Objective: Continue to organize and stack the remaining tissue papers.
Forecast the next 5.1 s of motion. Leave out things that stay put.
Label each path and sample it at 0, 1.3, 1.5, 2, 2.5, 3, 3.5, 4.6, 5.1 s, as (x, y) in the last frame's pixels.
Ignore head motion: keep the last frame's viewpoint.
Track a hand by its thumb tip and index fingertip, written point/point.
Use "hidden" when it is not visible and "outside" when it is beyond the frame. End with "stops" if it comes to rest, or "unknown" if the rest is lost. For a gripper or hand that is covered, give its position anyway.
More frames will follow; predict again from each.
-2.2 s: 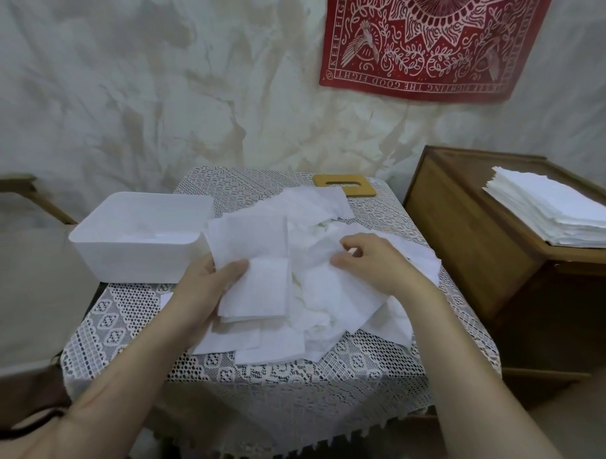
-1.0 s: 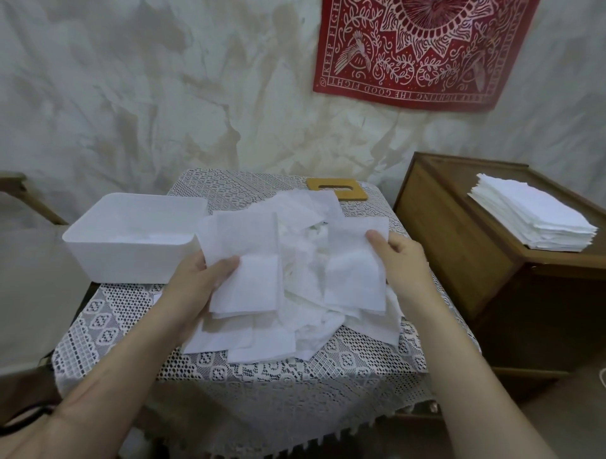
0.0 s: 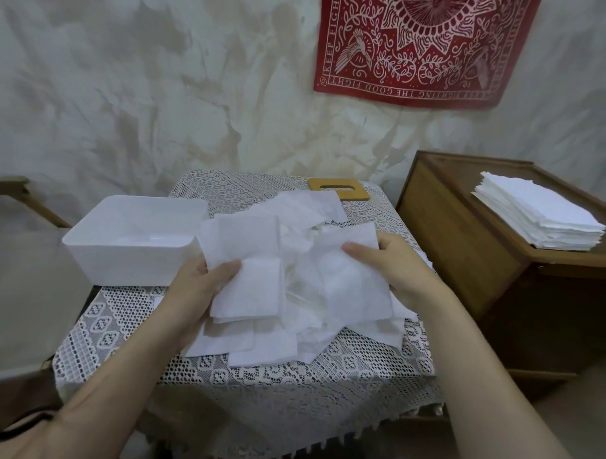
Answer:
stack of white tissues: (245, 266) (254, 272) (254, 275) (269, 283) (279, 282) (281, 279) (274, 281) (240, 265) (269, 293)
white tissue sheet: (352, 274) (341, 273) (321, 273) (291, 285) (294, 283) (288, 279) (279, 281) hidden hidden
left hand: (235, 264)/(243, 258) (242, 267)/(247, 257) (249, 266)/(258, 257) (257, 266)/(258, 260) (254, 265)/(262, 261) (251, 252)/(262, 253) (250, 261)/(260, 259) (239, 256)/(241, 246) (267, 280)/(270, 267)
right hand: (344, 246)/(339, 248) (345, 251)/(337, 245) (329, 241)/(319, 237) (308, 261)/(305, 265) (307, 245)/(305, 255) (307, 252)/(302, 250) (303, 252)/(313, 263) (315, 257)/(312, 263) (296, 271)/(290, 255)

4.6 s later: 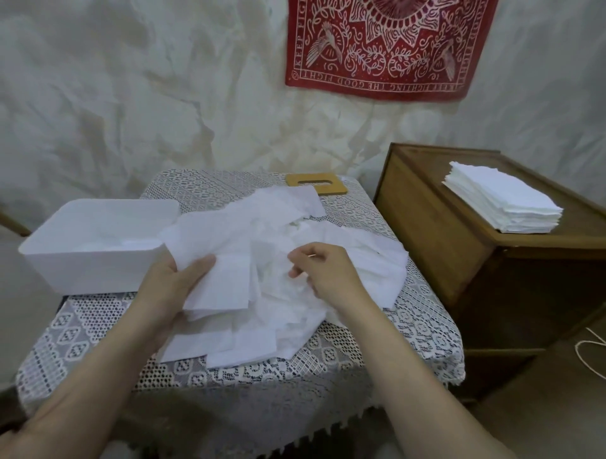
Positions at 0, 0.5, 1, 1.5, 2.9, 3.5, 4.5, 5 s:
stack of white tissues: (216, 265) (246, 292) (253, 303) (275, 276) (277, 274) (277, 296) (286, 257) (283, 267)
left hand: (214, 256)/(215, 246) (243, 279)/(246, 266) (250, 288)/(259, 265) (258, 272)/(249, 255) (272, 272)/(250, 250) (271, 271)/(273, 258) (266, 209)/(262, 235) (273, 232)/(278, 224)
right hand: (291, 253)/(289, 259) (272, 269)/(266, 253) (274, 279)/(268, 252) (303, 283)/(308, 258) (302, 280)/(302, 257) (288, 252)/(289, 235) (314, 223)/(297, 235) (304, 233)/(301, 252)

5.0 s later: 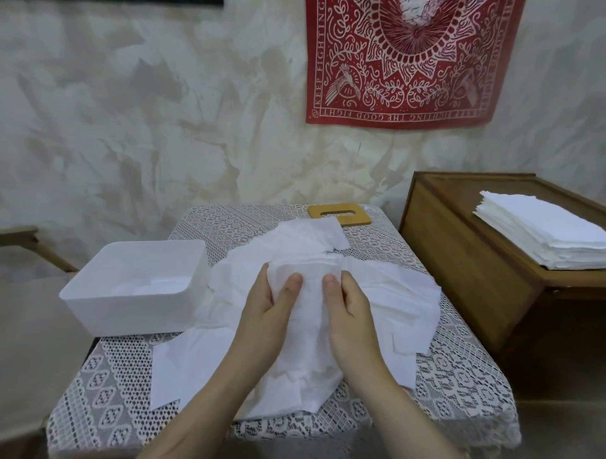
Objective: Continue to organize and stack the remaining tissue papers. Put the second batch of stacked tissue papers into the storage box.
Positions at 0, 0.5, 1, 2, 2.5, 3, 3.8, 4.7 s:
stack of white tissues: (306, 310) (310, 309) (301, 329) (284, 308) (120, 272) (115, 262) (142, 273) hidden
left hand: (295, 273)/(300, 265) (313, 287)/(303, 274) (286, 322)/(273, 312) (257, 285)/(242, 266) (79, 269)/(94, 263) (85, 264)/(78, 266) (106, 269)/(122, 269) (167, 272)/(176, 260)
right hand: (327, 274)/(325, 295) (323, 280)/(317, 286) (331, 314)/(325, 301) (318, 286)/(328, 309) (178, 272)/(182, 241) (162, 259)/(156, 260) (177, 273)/(174, 270) (208, 281)/(206, 282)

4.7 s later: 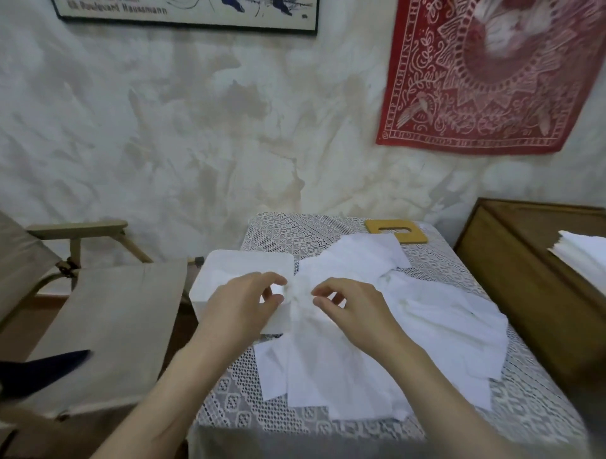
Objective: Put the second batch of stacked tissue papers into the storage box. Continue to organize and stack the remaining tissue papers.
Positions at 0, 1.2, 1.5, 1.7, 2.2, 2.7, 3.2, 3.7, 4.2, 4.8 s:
thin stack of white tissues: hidden hidden hidden hidden (376, 337) (396, 359) (398, 348) (381, 348) (333, 337) (340, 332)
left hand: (280, 286)/(285, 275) (352, 342)/(358, 327) (339, 333)/(349, 329) (355, 337)/(363, 334) (394, 356)/(384, 351) (363, 338)/(367, 331) (362, 326)/(365, 329) (373, 329)/(371, 327) (326, 320)/(334, 326) (336, 314)/(341, 322)
right hand: (316, 298)/(312, 298) (413, 314)/(432, 331) (436, 334)/(455, 354) (403, 332)/(411, 358) (386, 331)/(383, 334) (400, 338)/(399, 347) (405, 326)/(393, 322) (387, 326)/(385, 333) (364, 316)/(369, 291) (418, 304)/(420, 315)

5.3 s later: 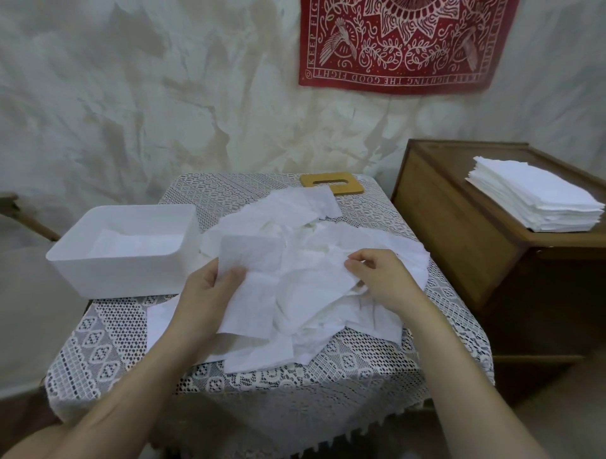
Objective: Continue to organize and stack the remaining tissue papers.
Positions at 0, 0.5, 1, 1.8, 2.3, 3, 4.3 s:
thin stack of white tissues: (249, 286) (251, 285) (248, 285) (265, 290) (276, 290) (276, 292) (254, 283)
white tissue sheet: (318, 286) (321, 284) (319, 295) (290, 282) (279, 289) hidden hidden
left hand: (241, 266)/(251, 267) (246, 268)/(253, 262) (243, 266)/(253, 262) (251, 265)/(270, 262) (254, 266)/(273, 266) (265, 273)/(274, 275) (241, 267)/(255, 264)
right hand: (340, 258)/(341, 270) (330, 280)/(332, 280) (329, 273)/(323, 274) (299, 260)/(303, 274) (283, 261)/(287, 272) (288, 267)/(296, 282) (327, 264)/(325, 265)

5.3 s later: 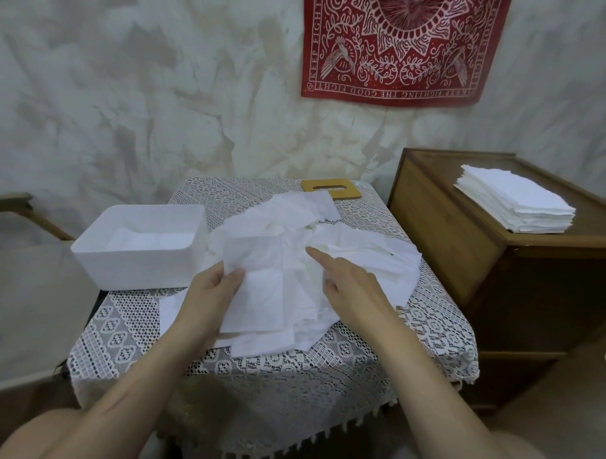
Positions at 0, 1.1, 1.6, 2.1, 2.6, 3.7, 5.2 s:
thin stack of white tissues: (253, 284) (257, 275) (269, 280) (273, 281) (274, 282) (245, 276) (239, 273)
white tissue sheet: hidden (322, 273) (277, 275) (275, 278) hidden hidden hidden
white tissue sheet: hidden hidden hidden hidden hidden (311, 281) (325, 259)
left hand: (240, 270)/(253, 270) (241, 262)/(254, 261) (249, 258)/(266, 258) (260, 265)/(271, 265) (265, 265)/(273, 263) (232, 256)/(244, 263) (228, 258)/(238, 258)
right hand: (329, 277)/(305, 249) (335, 251)/(337, 260) (287, 254)/(288, 260) (283, 257)/(285, 261) (290, 264)/(290, 266) (314, 277)/(312, 264) (327, 250)/(324, 252)

